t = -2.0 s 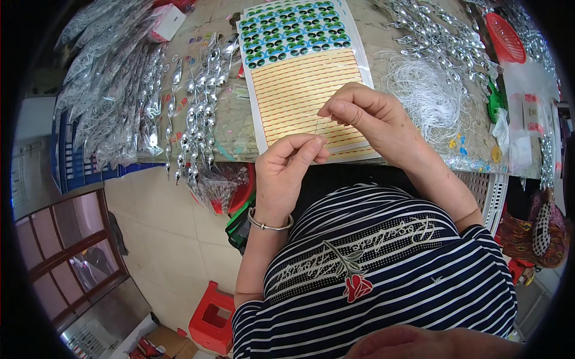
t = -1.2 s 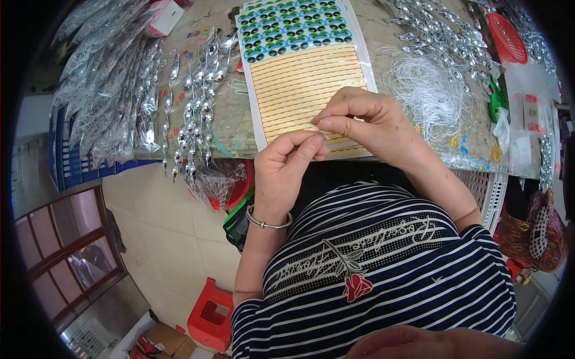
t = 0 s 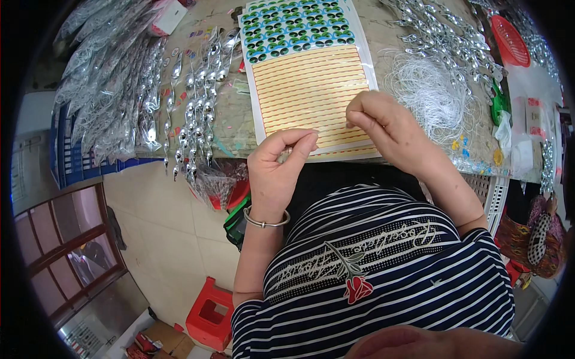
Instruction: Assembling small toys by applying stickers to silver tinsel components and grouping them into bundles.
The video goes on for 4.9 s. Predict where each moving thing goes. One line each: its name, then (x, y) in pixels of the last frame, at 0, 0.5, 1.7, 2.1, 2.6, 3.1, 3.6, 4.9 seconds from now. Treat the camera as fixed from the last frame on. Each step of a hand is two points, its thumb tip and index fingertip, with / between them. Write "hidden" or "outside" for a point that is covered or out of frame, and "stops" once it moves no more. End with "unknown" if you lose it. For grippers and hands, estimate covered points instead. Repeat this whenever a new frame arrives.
thin white string: (332, 128) (335, 121) (325, 132) (318, 124) (321, 132) (322, 133) stops
left hand: (309, 141)/(308, 132) (316, 137)/(316, 130) (322, 140)/(324, 143) (314, 138)/(315, 135) (317, 142)/(320, 137) stops
right hand: (353, 116)/(356, 117) (354, 117)/(348, 126) (328, 125)/(328, 127) (339, 117)/(331, 115) (336, 138)/(332, 130) (331, 137)/(333, 130) (331, 136)/(330, 131) (330, 130)/(328, 132)

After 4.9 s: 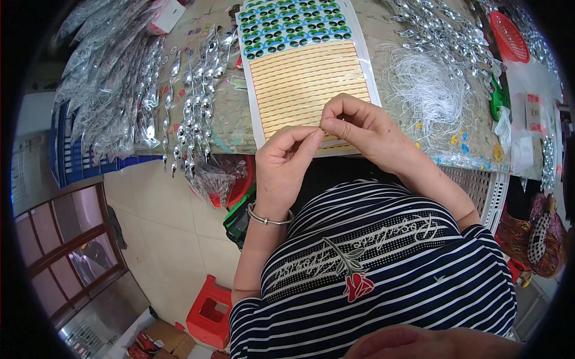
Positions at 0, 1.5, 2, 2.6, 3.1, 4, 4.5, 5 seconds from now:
silver spiral strip: hidden hidden hidden (303, 171) (181, 103) (171, 100) (169, 116) (169, 116)
silver spiral strip: hidden hidden hidden hidden outside outside (389, 41) (320, 98)
thin white string: (322, 128) (323, 136) (343, 132) hidden hidden hidden hidden hidden
left hand: (316, 138)/(317, 131) (311, 141)/(313, 134) (313, 155)/(318, 148) (301, 184)/(300, 172) (182, 119)/(179, 115) (191, 117)/(183, 103) (271, 74)/(250, 40) (299, 120)/(305, 103)
right hand: (326, 124)/(324, 126) (321, 126)/(319, 130) (385, 60)/(391, 66) (384, 58)/(383, 64) (368, 66)/(365, 72) outside outside (378, 42)/(376, 35)

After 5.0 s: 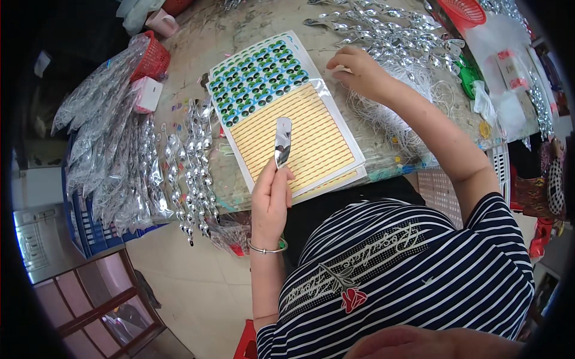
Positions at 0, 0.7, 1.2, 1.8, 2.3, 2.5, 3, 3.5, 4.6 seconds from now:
silver spiral strip: (281, 162) (282, 182) (270, 193) (250, 198) (266, 177) (272, 175) (268, 177) (268, 178) hidden
thin white string: hidden (338, 93) (296, 174) (289, 173) (290, 159) (290, 155) (289, 149) (288, 154) hidden
left hand: (282, 173)/(284, 155) (291, 188)/(294, 180) (298, 183)/(286, 162) (280, 181)/(278, 182) (281, 178)/(286, 167) (293, 180)/(279, 157) (292, 182)/(275, 158) (294, 184)/(276, 160) (297, 205)/(287, 177)
right hand: (335, 73)/(331, 67) (332, 74)/(333, 80) (297, 136)/(281, 149) (296, 173)/(290, 168) (303, 159)/(303, 159) (302, 157)/(304, 156) (303, 151)/(308, 151) (301, 156)/(305, 154) (294, 183)/(290, 169)

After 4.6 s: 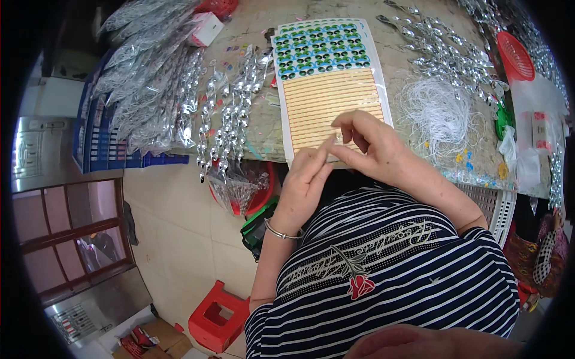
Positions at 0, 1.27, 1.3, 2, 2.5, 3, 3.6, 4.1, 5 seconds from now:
silver spiral strip: hidden (260, 227) (258, 229) (264, 212) hidden hidden hidden hidden hidden
thin white string: hidden (334, 168) (335, 169) (334, 162) (343, 139) (337, 113) (333, 121) stops
left hand: (330, 168)/(330, 139) (321, 175)/(325, 172) (316, 175)/(320, 173) (324, 171)/(330, 166) (317, 153)/(323, 151) (327, 127)/(332, 126) (329, 131)/(332, 129) stops
right hand: (338, 144)/(338, 131) (353, 168)/(351, 163) (358, 169)/(355, 164) (344, 159)/(344, 159) (366, 124)/(368, 124) (347, 102)/(346, 98) (335, 115)/(330, 113) stops

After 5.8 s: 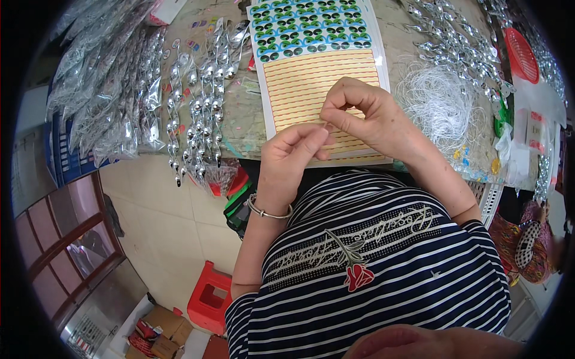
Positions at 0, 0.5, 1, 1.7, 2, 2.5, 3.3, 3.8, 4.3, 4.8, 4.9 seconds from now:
thin white string: (326, 124) (320, 118) (324, 125) (331, 120) (314, 129) (318, 128) (320, 129) (319, 126) (321, 129) stops
left hand: (322, 135)/(327, 131) (311, 130)/(314, 125) (320, 134)/(321, 129) (307, 134)/(308, 126) (308, 136)/(312, 129) (312, 134)/(317, 129) (318, 137)/(324, 137) (316, 135)/(317, 133) (321, 139)/(317, 133) stops
right hand: (328, 118)/(329, 118) (336, 112)/(327, 111) (333, 127)/(332, 122) (346, 108)/(339, 120) (328, 142)/(326, 134) (327, 141)/(324, 134) (324, 123)/(321, 122) (335, 129)/(329, 122) (335, 136)/(331, 126) (331, 136)/(333, 130) (331, 137)/(333, 130)

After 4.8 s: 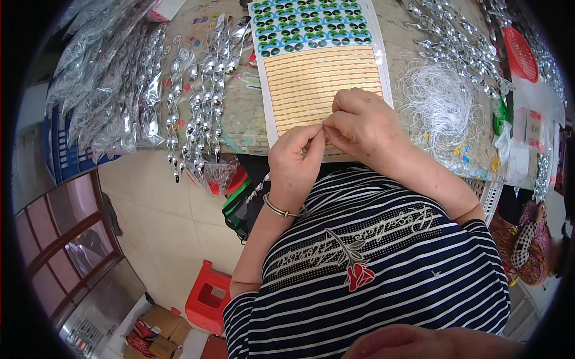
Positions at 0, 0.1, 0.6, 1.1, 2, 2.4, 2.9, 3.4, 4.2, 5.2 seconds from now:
silver spiral strip: (261, 186) (260, 186) (258, 191) (258, 193) (257, 196) (254, 198) (252, 199) (298, 163) (243, 132) (241, 128)
thin white string: (323, 126) (322, 125) (323, 122) (324, 122) (322, 125) (322, 130) (393, 90) hidden hidden hidden
bunch of silver spiral strips: (208, 92) (208, 92) (208, 92) (208, 92) (208, 92) (208, 92) (208, 92) (208, 92) (208, 101) (215, 101)
left hand: (322, 134)/(321, 128) (321, 134)/(321, 126) (317, 131)/(322, 129) (317, 134)/(319, 132) (322, 133)/(324, 129) (316, 135)/(318, 135) (318, 155)/(322, 155) (306, 179)/(301, 155) (255, 128)/(249, 116) (249, 122)/(245, 113)
right hand: (332, 130)/(334, 124) (331, 131)/(334, 124) (332, 126)/(329, 122) (332, 128)/(326, 124) (331, 127)/(324, 121) (327, 123)/(322, 127) (425, 42)/(420, 51) (396, 22)/(387, 31) (216, 83)/(199, 86) (227, 71)/(212, 74)

